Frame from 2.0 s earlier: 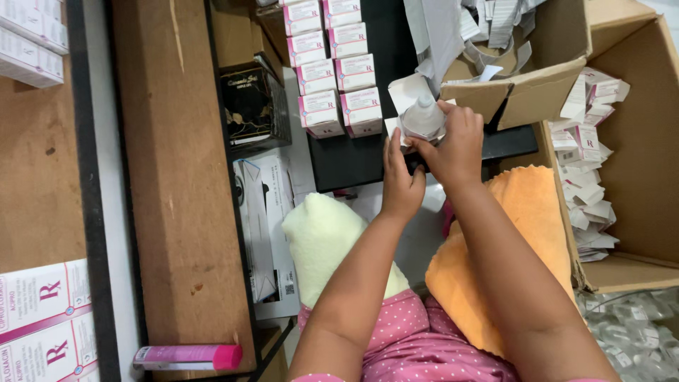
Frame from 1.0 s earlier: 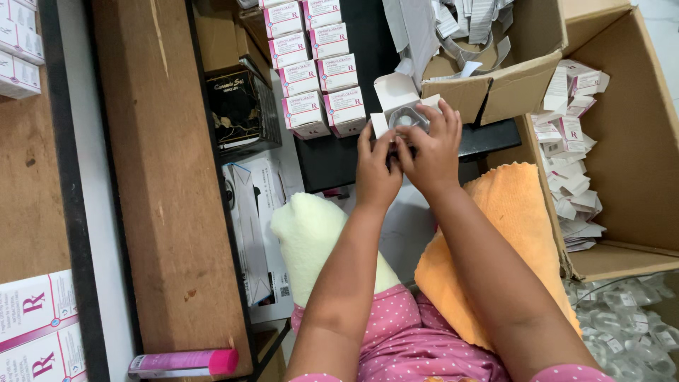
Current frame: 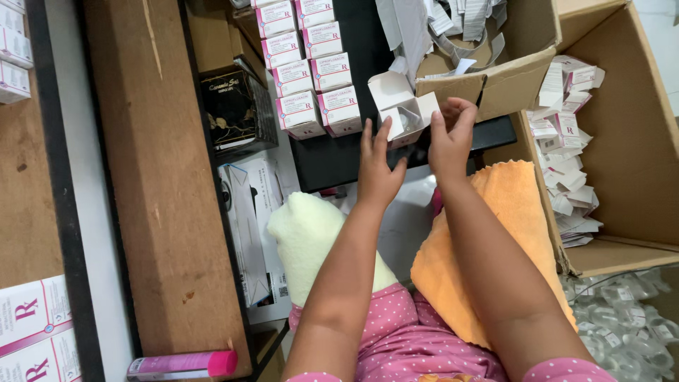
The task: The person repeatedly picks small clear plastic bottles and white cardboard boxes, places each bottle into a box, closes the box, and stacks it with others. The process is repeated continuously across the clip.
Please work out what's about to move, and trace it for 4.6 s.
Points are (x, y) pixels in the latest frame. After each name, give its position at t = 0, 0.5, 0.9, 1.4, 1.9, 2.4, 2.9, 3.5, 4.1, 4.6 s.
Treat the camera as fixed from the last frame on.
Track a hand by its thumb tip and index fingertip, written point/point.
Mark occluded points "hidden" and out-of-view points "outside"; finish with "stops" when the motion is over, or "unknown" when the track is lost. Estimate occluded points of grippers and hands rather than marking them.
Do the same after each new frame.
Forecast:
white and pink medicine box: (403, 114) (385, 116) (396, 132) (394, 144) (391, 142) (368, 161) (396, 120) (383, 85) (359, 8) outside
left hand: (402, 160)/(385, 119) (392, 147)/(380, 125) (388, 158)/(382, 138) (385, 158)/(369, 145) (381, 156)/(367, 140) (335, 139)/(298, 137) (346, 128)/(298, 125) (357, 137)/(342, 139) (361, 127)/(352, 123) (364, 122)/(350, 117)
right hand: (436, 112)/(444, 101) (400, 133)/(400, 122) (404, 137)/(418, 96) (407, 158)/(392, 138) (393, 157)/(397, 150) (374, 176)/(379, 161) (405, 139)/(407, 119) (394, 108)/(391, 88) (376, 34)/(373, 20) outside

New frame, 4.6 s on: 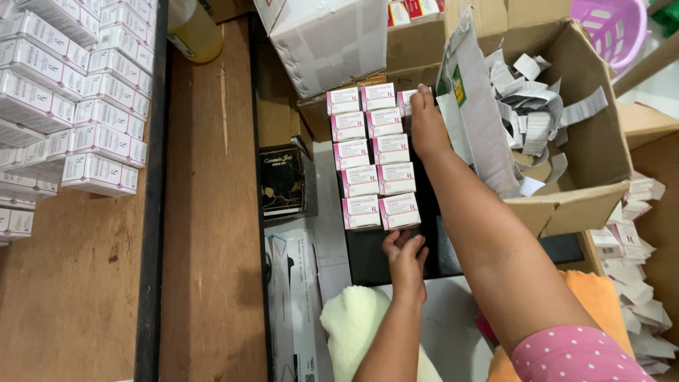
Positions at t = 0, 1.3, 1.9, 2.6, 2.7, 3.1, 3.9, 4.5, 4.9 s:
left hand: (416, 239)/(399, 230) (381, 240)/(361, 237) (381, 241)/(354, 224) (393, 241)/(380, 234) (398, 241)/(387, 231) (403, 236)/(398, 222) (420, 235)/(414, 220) (451, 293)/(449, 271) outside
right hand: (417, 111)/(414, 103) (407, 227)/(409, 152) (408, 224)/(414, 163) (411, 160)/(421, 127) (408, 145)/(421, 116) (409, 136)/(421, 113) (411, 161)/(426, 130) outside/(661, 380) outside

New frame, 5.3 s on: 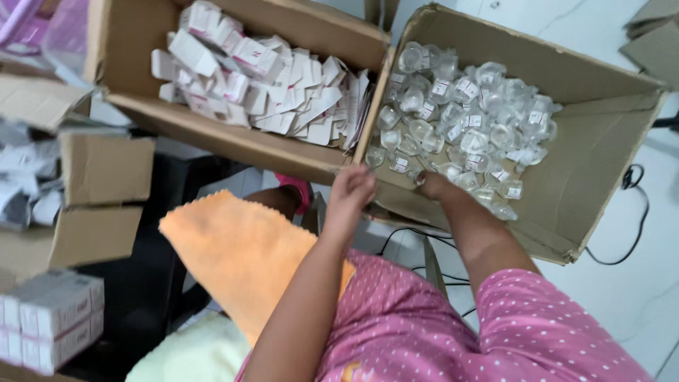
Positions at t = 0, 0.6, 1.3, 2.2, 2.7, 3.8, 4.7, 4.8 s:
white and pink medicine box: hidden hidden hidden hidden hidden outside (99, 377) (103, 375)
small clear plastic bottle: hidden hidden hidden (281, 159) (241, 147) outside outside outside
left hand: (370, 182)/(364, 169) (359, 167)/(354, 161) (356, 167)/(351, 158) (350, 167)/(334, 154) (315, 152)/(305, 150) (89, 378)/(91, 378) outside outside
right hand: (415, 192)/(417, 179) (403, 168)/(418, 149) (379, 183)/(389, 169) (334, 97)/(326, 93) (311, 103)/(318, 95) (5, 242)/(6, 206) (86, 359)/(74, 341) (83, 361)/(72, 340)

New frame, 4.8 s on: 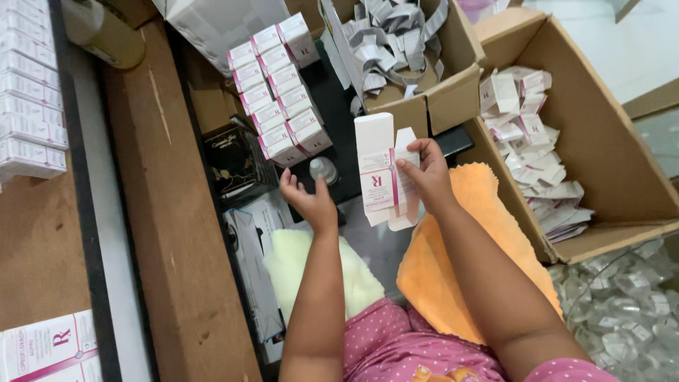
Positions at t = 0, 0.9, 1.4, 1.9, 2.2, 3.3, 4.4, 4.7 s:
white and pink medicine box: (386, 175) (384, 179) (391, 182) (388, 183) (387, 181) (397, 189) (368, 185) (396, 181)
left hand: (324, 174)/(291, 168) (392, 198)/(357, 160) (396, 204)/(387, 184) (395, 203)/(388, 189) (393, 202)/(385, 189) (400, 208)/(394, 185) (343, 182)/(362, 170) (369, 189)/(350, 172)
right hand: (400, 160)/(410, 146) (395, 188)/(399, 145) (408, 170)/(393, 161) (412, 171)/(404, 163) (411, 172)/(404, 160) (405, 167)/(402, 166) (398, 194)/(393, 163) (419, 174)/(420, 164)

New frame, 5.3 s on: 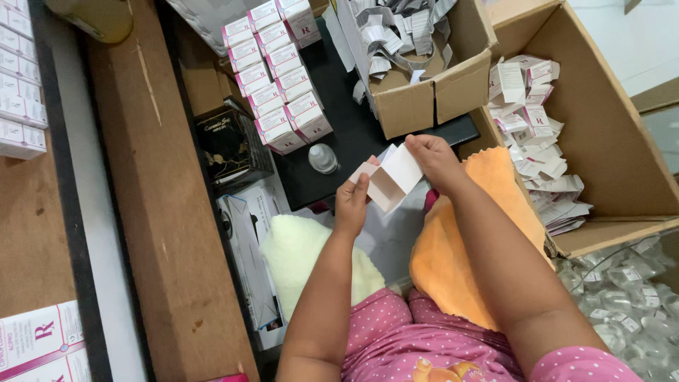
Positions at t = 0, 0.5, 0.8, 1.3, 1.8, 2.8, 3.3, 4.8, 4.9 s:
white and pink medicine box: (388, 180) (362, 156) (359, 152) (340, 138) stops
small clear plastic bottle: (323, 159) (323, 159) (323, 159) (323, 159) (305, 166) (305, 181) (354, 205) (349, 178) (350, 180)
folded paper leaflet: hidden hidden hidden hidden hidden (479, 79) (393, 130) (381, 172) (379, 174)
left hand: (364, 174)/(371, 162) (343, 170)/(348, 158) (337, 169)/(345, 160) (340, 175)/(322, 168) (325, 172)/(279, 166) (303, 180)/(294, 164) (367, 209)/(351, 173) (373, 191)/(347, 176) (374, 191)/(352, 178)
right hand: (408, 138)/(402, 149) (376, 175)/(404, 129) (388, 149)/(384, 150) (391, 139)/(398, 127) (435, 121)/(445, 108) (484, 88)/(491, 76) (416, 142)/(422, 133) (382, 181)/(388, 158) (379, 182)/(382, 156)

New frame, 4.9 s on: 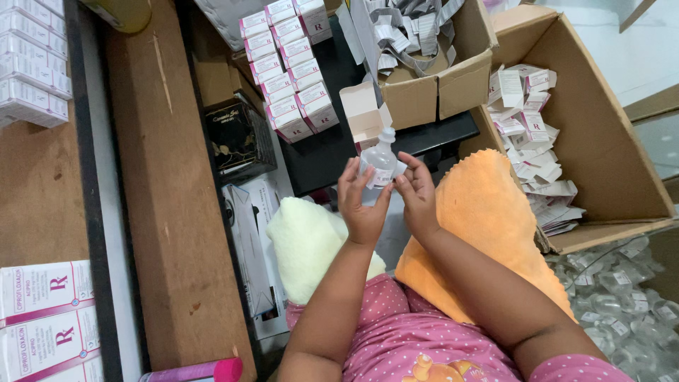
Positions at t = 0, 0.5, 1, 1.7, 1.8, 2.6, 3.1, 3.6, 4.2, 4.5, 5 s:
white and pink medicine box: (366, 118) (366, 118) (366, 118) (375, 138) (371, 138) (367, 132) (364, 136) (366, 137) (365, 145) stops
small clear plastic bottle: (379, 162) (389, 165) (430, 151) (424, 147) (409, 144) (372, 141) (374, 143) (376, 141) (373, 148) (376, 146) (377, 154)
folded paper leaflet: (397, 170) (385, 170) (420, 156) (418, 156) (410, 157) hidden hidden hidden hidden hidden hidden
left hand: (390, 185)/(371, 169) (392, 185)/(385, 180) (361, 170)/(350, 159) (386, 162)/(359, 146) (386, 163)/(358, 148) (383, 161)/(355, 140) (387, 162)/(358, 141) (384, 165)/(360, 142) stops
right hand: (395, 178)/(399, 155) (386, 180)/(387, 162) (420, 166)/(426, 146) (416, 164)/(422, 142) (399, 164)/(412, 136) (380, 160)/(382, 123) (391, 160)/(388, 127) (389, 162)/(392, 131) (385, 164)/(383, 131) (381, 168)/(384, 129) (382, 177)/(383, 141)

